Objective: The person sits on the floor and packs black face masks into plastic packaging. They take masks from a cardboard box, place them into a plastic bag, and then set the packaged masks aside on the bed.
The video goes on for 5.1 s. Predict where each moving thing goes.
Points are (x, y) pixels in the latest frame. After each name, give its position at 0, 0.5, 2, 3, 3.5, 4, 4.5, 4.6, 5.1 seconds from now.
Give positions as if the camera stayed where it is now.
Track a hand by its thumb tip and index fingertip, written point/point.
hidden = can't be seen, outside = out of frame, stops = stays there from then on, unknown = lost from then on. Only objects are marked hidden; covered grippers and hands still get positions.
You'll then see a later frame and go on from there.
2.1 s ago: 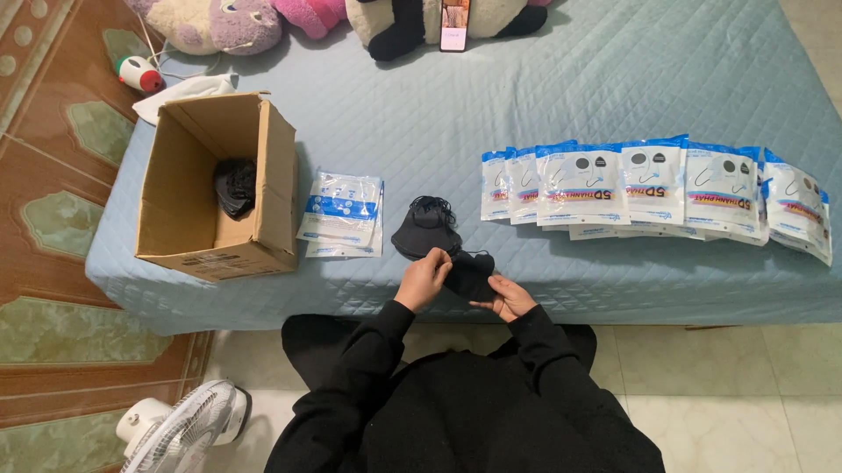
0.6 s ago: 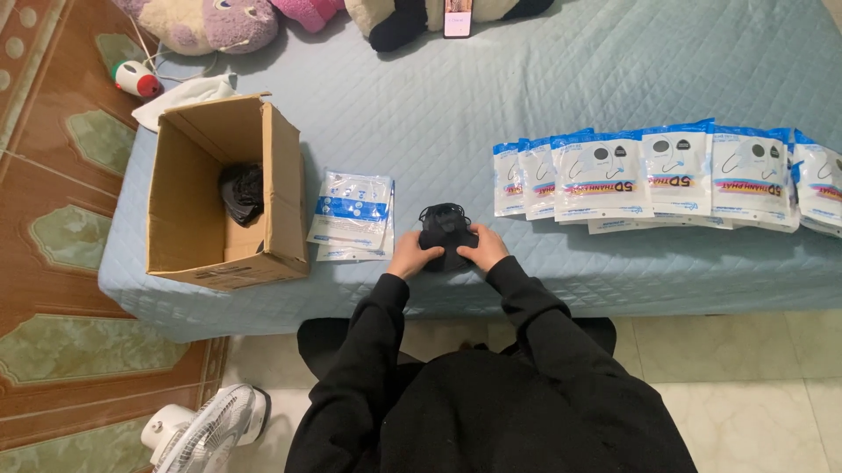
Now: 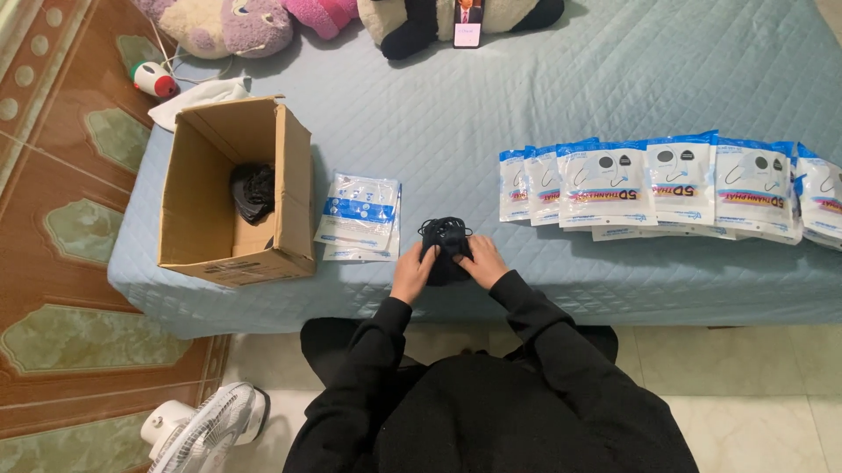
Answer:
stack of black face masks: (446, 250) (432, 277) (364, 308) (425, 295) (422, 293) (425, 295) (426, 285) hidden hidden
blue and white plastic mask bag: (359, 212) (359, 212) (365, 205) (453, 232) (451, 241) (447, 251) (442, 253) (438, 257) (445, 253)
left hand: (441, 245)/(434, 252) (445, 285)/(440, 247) (374, 309)/(365, 291) (430, 295)/(421, 261) (414, 269)/(408, 267) (418, 264)/(420, 264) (439, 281)/(431, 268) (439, 276)/(432, 264) (409, 278)/(410, 279)
right hand: (454, 258)/(461, 247) (428, 268)/(432, 263) (381, 222)/(389, 224) (451, 267)/(452, 263) (439, 278)/(438, 270) (434, 286)/(439, 288) (439, 280)/(445, 285) (435, 287)/(441, 290) (451, 278)/(455, 279)

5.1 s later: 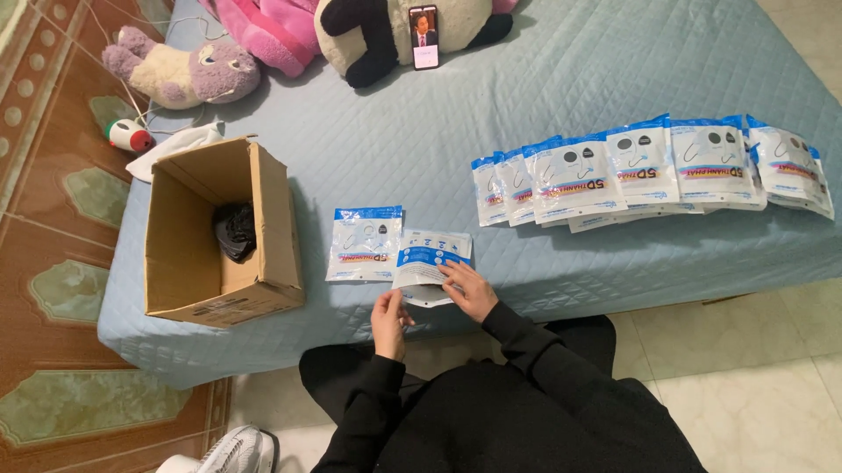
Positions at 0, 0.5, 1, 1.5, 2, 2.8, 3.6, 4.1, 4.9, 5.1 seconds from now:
blue and white plastic mask bag: (433, 264) (434, 263) (468, 221) (661, 143) (662, 161) (677, 165) stops
bunch of black face masks: (236, 230) (236, 230) (236, 230) (236, 230) (236, 230) (236, 230) (260, 223) (233, 258) (240, 208) (250, 239)
left hand: (399, 292)/(401, 294) (413, 283)/(412, 292) (424, 287)/(431, 277) (421, 293)/(427, 284) (420, 290)/(428, 284) (355, 254)/(362, 243) (239, 223)/(233, 232) (230, 257)/(212, 278) (237, 213)/(219, 212) (238, 238)/(239, 233)
right hand: (441, 287)/(445, 287) (436, 311)/(430, 266) (498, 226)/(509, 242) (659, 163)/(676, 159) (660, 183)/(670, 185) (458, 237)/(453, 238) (438, 251)/(440, 249) (422, 251)/(422, 249) (436, 245)/(436, 243) (439, 242)/(439, 241)

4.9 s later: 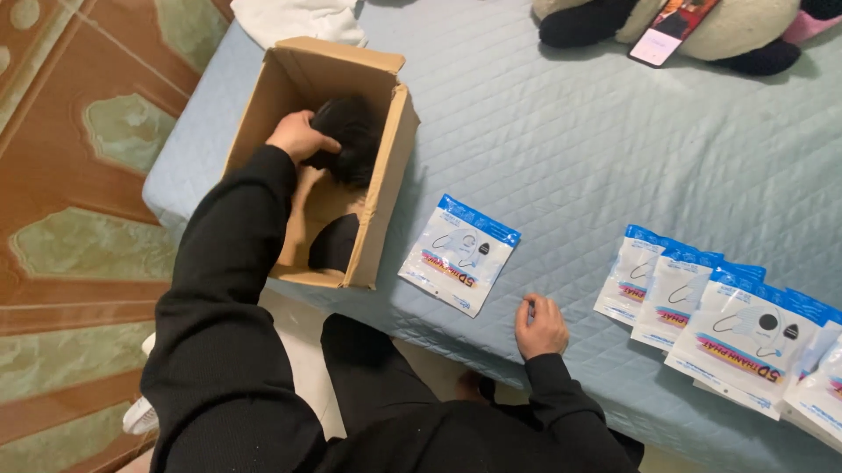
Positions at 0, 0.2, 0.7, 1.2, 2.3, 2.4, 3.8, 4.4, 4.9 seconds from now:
bunch of black face masks: (346, 135) (341, 190) (348, 229) (348, 185) (580, 386) (571, 384) (584, 357) (633, 401) (618, 359)
black face mask: hidden hidden hidden hidden hidden hidden hidden (508, 244) (526, 286)
left hand: (342, 149)/(323, 132) (334, 198)/(336, 181) (353, 238)/(358, 204) (338, 187)/(328, 160) (575, 385)/(563, 350) (558, 375)/(549, 340) (544, 331)/(540, 314) (487, 257)/(484, 257) (503, 295)/(503, 277)
right hand: (526, 303)/(527, 301) (531, 301)/(532, 300) (530, 300)/(533, 299) (538, 307)/(541, 306) (582, 351)/(587, 328) (582, 358)/(587, 332) (604, 346)/(585, 329) (650, 384)/(621, 360) (628, 353)/(606, 331)

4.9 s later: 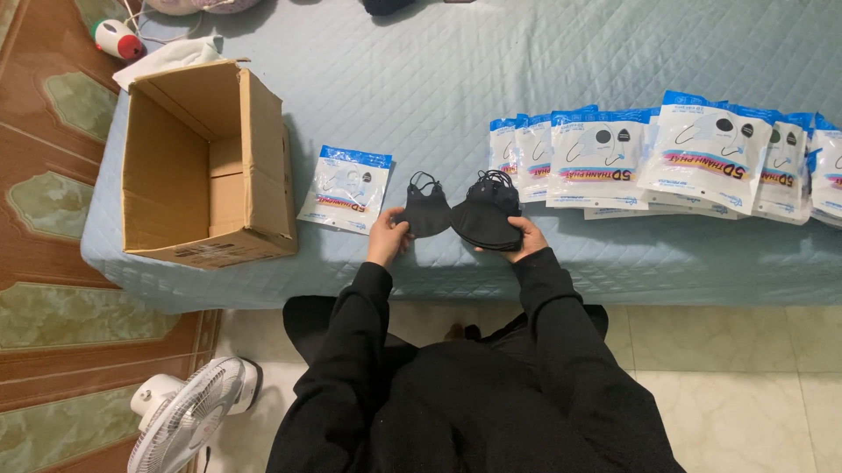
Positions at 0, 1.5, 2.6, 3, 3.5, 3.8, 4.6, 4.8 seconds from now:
black face mask: hidden (460, 214) (426, 213) (426, 212) (420, 206) (420, 206) hidden hidden
left hand: (407, 224)/(403, 212) (437, 217)/(434, 212) (404, 222)/(401, 212) (412, 214)/(407, 208) (454, 227)/(444, 207) (450, 227)/(449, 222) (402, 220)/(401, 210) (402, 221)/(401, 211)
right hand: (507, 215)/(487, 209) (488, 224)/(482, 221) (501, 220)/(484, 212) (493, 224)/(482, 216) (489, 228)/(492, 230) (491, 227)/(488, 225) (498, 223)/(489, 210) (498, 223)/(489, 210)

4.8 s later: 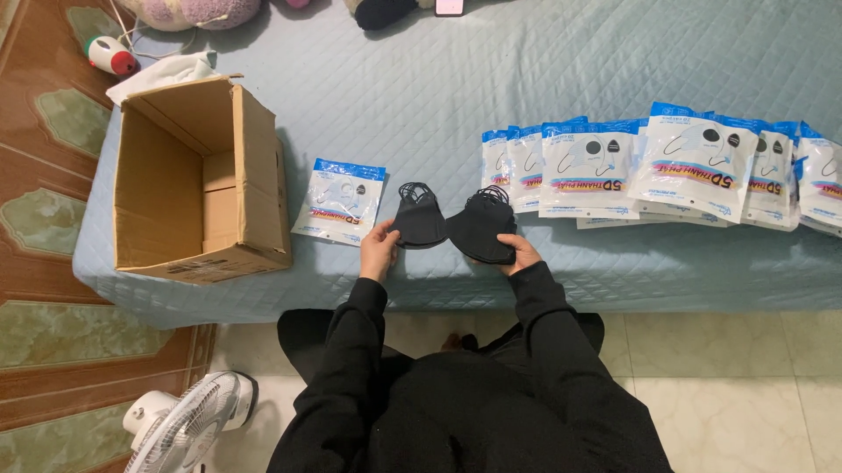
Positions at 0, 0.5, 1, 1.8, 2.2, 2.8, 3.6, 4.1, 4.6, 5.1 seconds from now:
left hand: (397, 233)/(396, 223) (398, 237)/(395, 225) (399, 237)/(388, 223) (449, 239)/(442, 229) (440, 243)/(437, 237) (394, 236)/(391, 226) (407, 243)/(400, 230) (425, 256)/(407, 224) (437, 262)/(422, 228) (445, 245)/(435, 222)

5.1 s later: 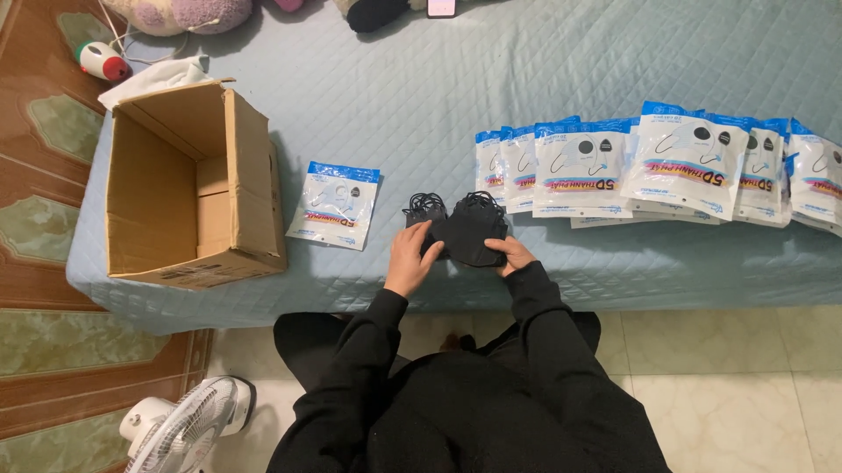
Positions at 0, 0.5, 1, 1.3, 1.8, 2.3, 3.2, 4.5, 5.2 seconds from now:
black face mask: hidden hidden (420, 208) (426, 227) (428, 230) (428, 230) (423, 220) hidden hidden
left hand: (442, 245)/(432, 222) (441, 244)/(438, 240) (395, 223)/(393, 217) (400, 239)/(400, 230) (404, 241)/(404, 232) (404, 241)/(402, 230) (448, 245)/(441, 226) (403, 235)/(401, 234) (405, 240)/(405, 230)
right hand: (482, 241)/(475, 233) (481, 243)/(473, 234) (489, 235)/(481, 222) (491, 233)/(484, 216) (493, 230)/(481, 217) (488, 231)/(478, 220) (481, 238)/(472, 236) (495, 229)/(488, 221) (492, 234)/(481, 221)

